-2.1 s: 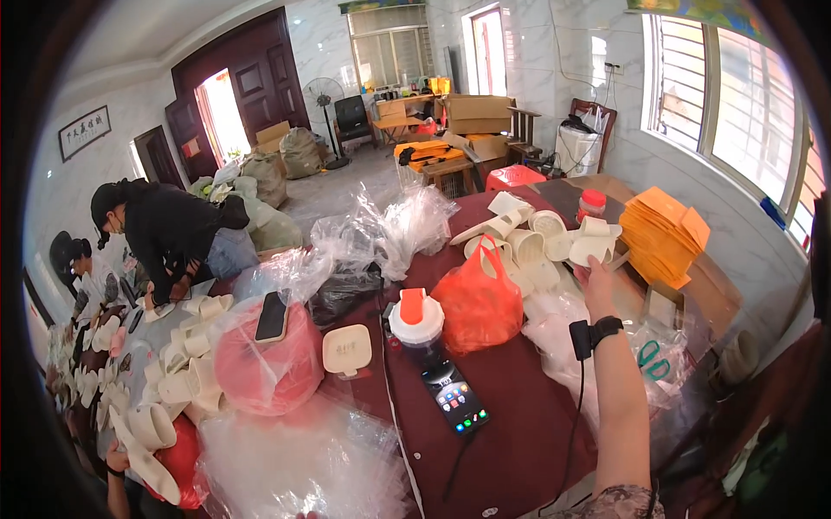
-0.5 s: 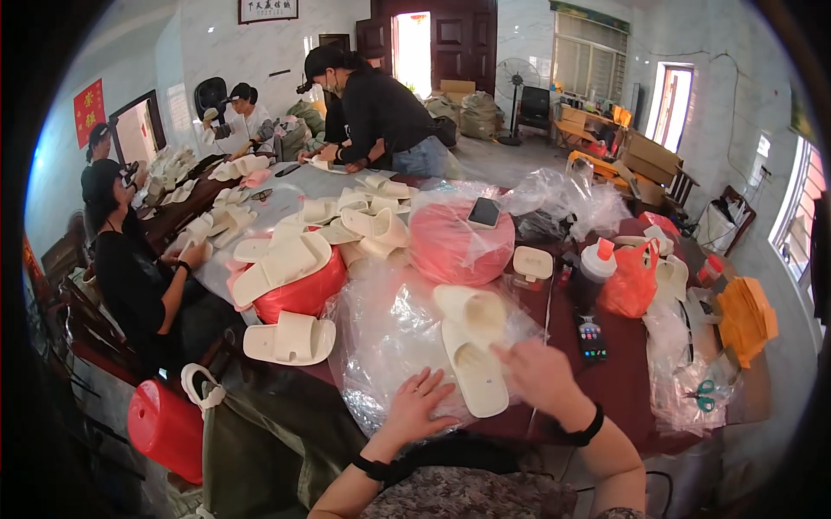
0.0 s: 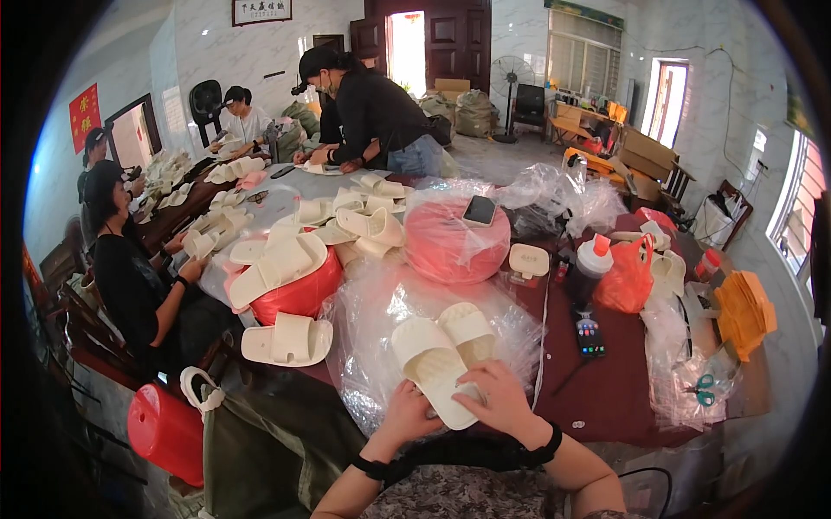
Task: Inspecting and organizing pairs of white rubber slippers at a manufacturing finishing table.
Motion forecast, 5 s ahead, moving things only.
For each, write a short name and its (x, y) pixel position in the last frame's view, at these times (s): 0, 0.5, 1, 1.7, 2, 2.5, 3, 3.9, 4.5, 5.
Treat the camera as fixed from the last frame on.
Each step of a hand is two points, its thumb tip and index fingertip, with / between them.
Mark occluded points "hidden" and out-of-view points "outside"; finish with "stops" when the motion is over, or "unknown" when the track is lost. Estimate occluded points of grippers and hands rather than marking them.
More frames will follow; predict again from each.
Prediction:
white rubber slipper: (434, 370) (467, 363) (467, 363) (476, 358) (493, 363) (531, 387) (527, 393) (508, 400) (519, 399) (454, 447)
white rubber slipper: (471, 337) (492, 327) (517, 342) (513, 323) (529, 326) (564, 355) (563, 362) (547, 366) (556, 358) (472, 391)
white rubber slipper: (287, 341) (287, 341) (287, 341) (287, 341) (287, 341) (284, 342) (268, 316) (289, 244) stops
left hand: (445, 418)/(447, 393) (455, 418)/(450, 385) (454, 417)/(451, 383) (456, 416)/(452, 381) (455, 417)/(451, 382) (301, 355)/(266, 337) (264, 321)/(262, 315) (348, 306)/(347, 286) (437, 402)/(444, 371) (426, 356)/(426, 352)
right hand: (455, 408)/(459, 383) (524, 356)/(521, 341) (534, 360)/(541, 340) (495, 342)/(505, 346) (518, 352)/(522, 359) (555, 378)/(551, 384) (551, 385)/(546, 383) (532, 393)/(534, 398) (549, 392)/(545, 392) (475, 431)/(472, 423)

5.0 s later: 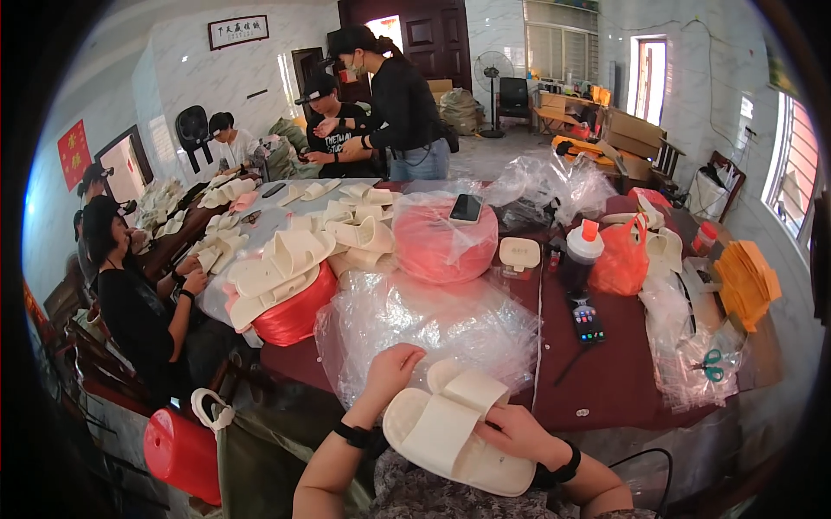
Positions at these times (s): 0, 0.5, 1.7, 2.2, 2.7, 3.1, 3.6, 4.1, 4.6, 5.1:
white rubber slipper: (454, 444) (468, 410) (441, 389) (445, 367) (447, 363) (426, 362) (435, 360) (437, 353) (419, 349) (419, 349)
white rubber slipper: (469, 388) (502, 367) (486, 367) (492, 353) (493, 344) (474, 344) (481, 334) (479, 328) (464, 343) (464, 343)
clear plastic bag: (428, 340) (425, 345) (426, 355) (433, 345) (437, 351) (435, 348) (437, 353) (443, 353) (437, 360) (445, 367)
left hand: (423, 357)/(423, 354) (434, 359)/(441, 345) (476, 419)/(494, 398) (484, 415)/(506, 384) (492, 428)/(522, 398) (505, 414)/(509, 381) (522, 453)/(537, 417) (442, 422)/(413, 380) (407, 423)/(387, 380) (393, 414)/(375, 380)
right hand: (476, 427)/(473, 419) (486, 395)/(497, 398) (474, 408)/(481, 399) (478, 393)/(484, 386) (471, 371)/(483, 372) (464, 375)/(465, 373) (460, 352)/(468, 356) (460, 346)/(471, 354) (438, 376)/(442, 350) (549, 359)/(548, 352)

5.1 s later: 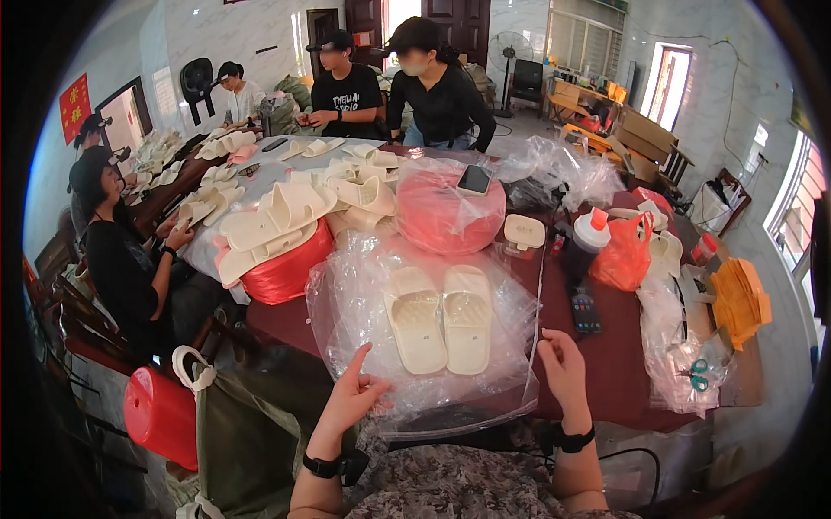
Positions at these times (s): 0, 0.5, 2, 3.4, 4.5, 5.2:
white rubber slipper: (415, 319) (415, 319) (423, 339) (445, 361) (232, 418) hidden
white rubber slipper: (467, 319) (467, 319) (469, 335) (488, 344) (230, 409) hidden
clear plastic bag: (441, 340) (436, 342) (435, 331) (464, 348) (233, 414) hidden
left hand: (383, 386)/(366, 348) (350, 389)/(340, 343) (389, 377)/(376, 369) (444, 419)/(458, 405) (237, 457)/(226, 446) (294, 444)/(279, 435)
right hand: (547, 343)/(546, 336) (516, 381)/(521, 351) (468, 381)/(485, 354) (491, 406)/(502, 393) (502, 364)/(512, 333) (477, 384)/(492, 351)

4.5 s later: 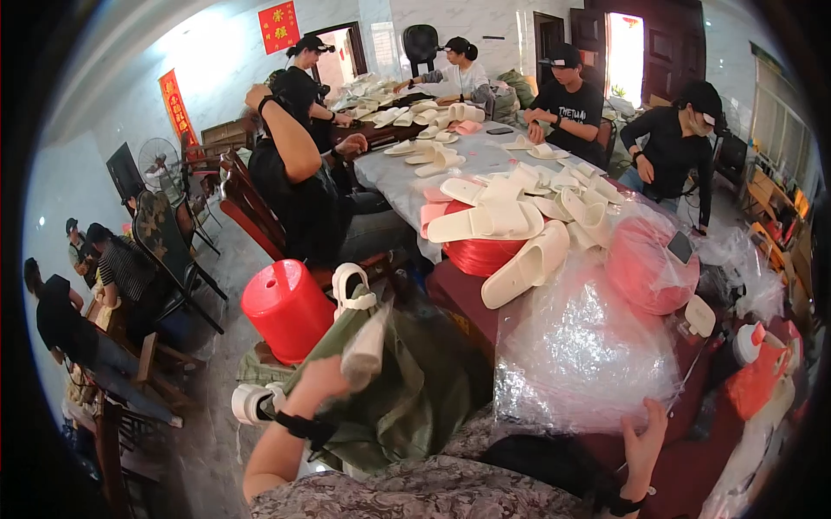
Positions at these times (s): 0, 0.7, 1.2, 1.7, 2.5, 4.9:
white rubber slipper: (526, 265) (526, 265) (526, 265) (512, 270) (553, 223) (662, 369)
white rubber slipper: (486, 222) (486, 222) (486, 222) (486, 222) (555, 174) (615, 353)
left hand: (345, 380)/(339, 366) (393, 397)/(384, 383) (487, 286)/(449, 234) (483, 279)/(461, 229) (524, 222)/(536, 210) (589, 409)/(613, 380)
right hand: (624, 426)/(647, 403) (594, 433)/(623, 411) (596, 429)/(623, 410) (594, 429)/(621, 411) (595, 427)/(622, 411) (657, 414)/(653, 416)

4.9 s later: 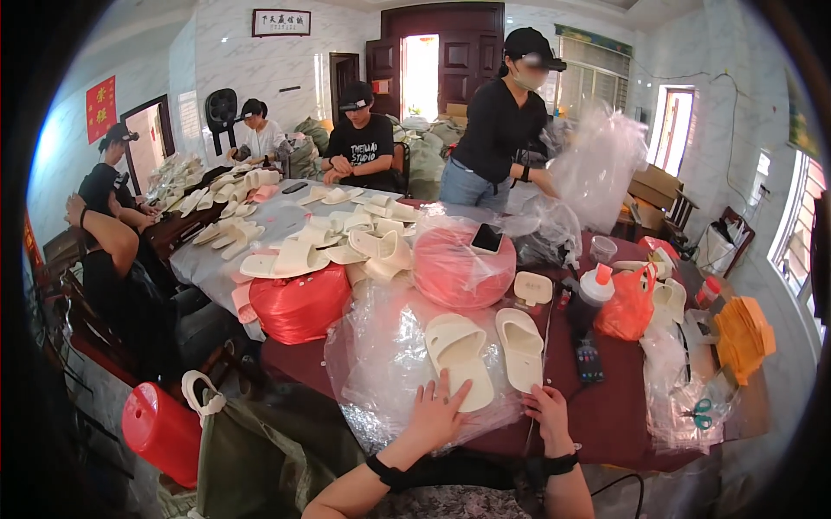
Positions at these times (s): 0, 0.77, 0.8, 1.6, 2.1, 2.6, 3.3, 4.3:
white rubber slipper: (519, 348) (500, 359) (499, 360) (496, 352) (495, 349) (496, 351) (559, 322) (514, 392)
white rubber slipper: (458, 359) (442, 368) (441, 368) (443, 368) (442, 370) (442, 370) (505, 365) (455, 410)
left hand: (463, 415)/(470, 382) (433, 429)/(431, 408) (433, 429)/(431, 408) (437, 428)/(435, 405) (438, 429)/(435, 404) (435, 430)/(433, 404) (438, 428)/(429, 407) (429, 433)/(426, 412)
right hand: (537, 387)/(535, 389) (518, 405)/(522, 386) (518, 405)/(522, 386) (466, 357)/(486, 347) (461, 359)/(482, 354) (459, 356)/(481, 361) (549, 362)/(548, 346) (476, 398)/(494, 393)

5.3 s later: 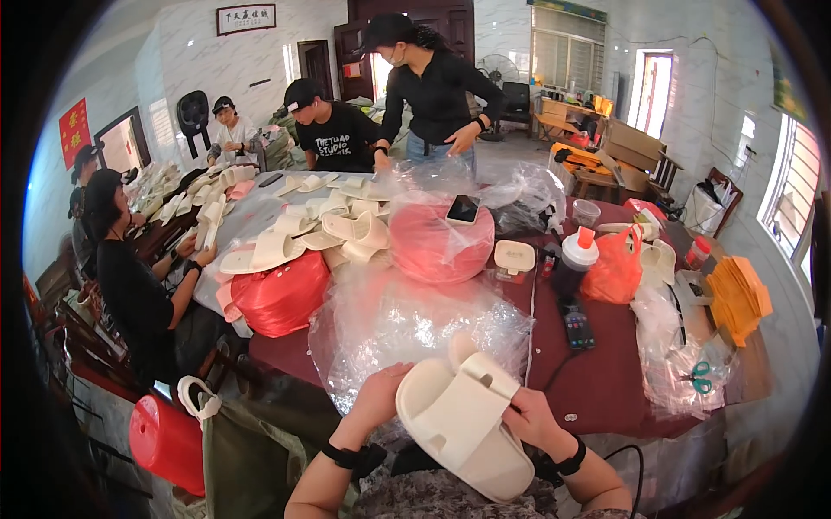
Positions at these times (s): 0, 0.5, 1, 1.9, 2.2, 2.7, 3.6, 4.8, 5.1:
white rubber slipper: (486, 371) (475, 375) (470, 367) (475, 367) (464, 382) (449, 380) (455, 345) (457, 344) (450, 345)
white rubber slipper: (461, 428) (455, 431) (448, 424) (453, 423) (449, 439) (434, 436) (437, 409) (417, 385) (407, 387)
left hand: (416, 390)/(417, 371) (397, 363)/(403, 361) (430, 386)/(441, 368) (409, 365)/(407, 361) (388, 342)/(394, 341) (396, 349)/(401, 344) (415, 361)/(424, 349) (428, 395)/(441, 370) (434, 402)/(454, 378)
right hand: (498, 407)/(492, 392) (482, 412)/(487, 408) (485, 403)/(482, 394) (482, 401)/(492, 400) (471, 419)/(485, 417) (460, 412)/(476, 412) (449, 375)/(463, 375) (444, 380)/(448, 368) (437, 386)/(437, 365)

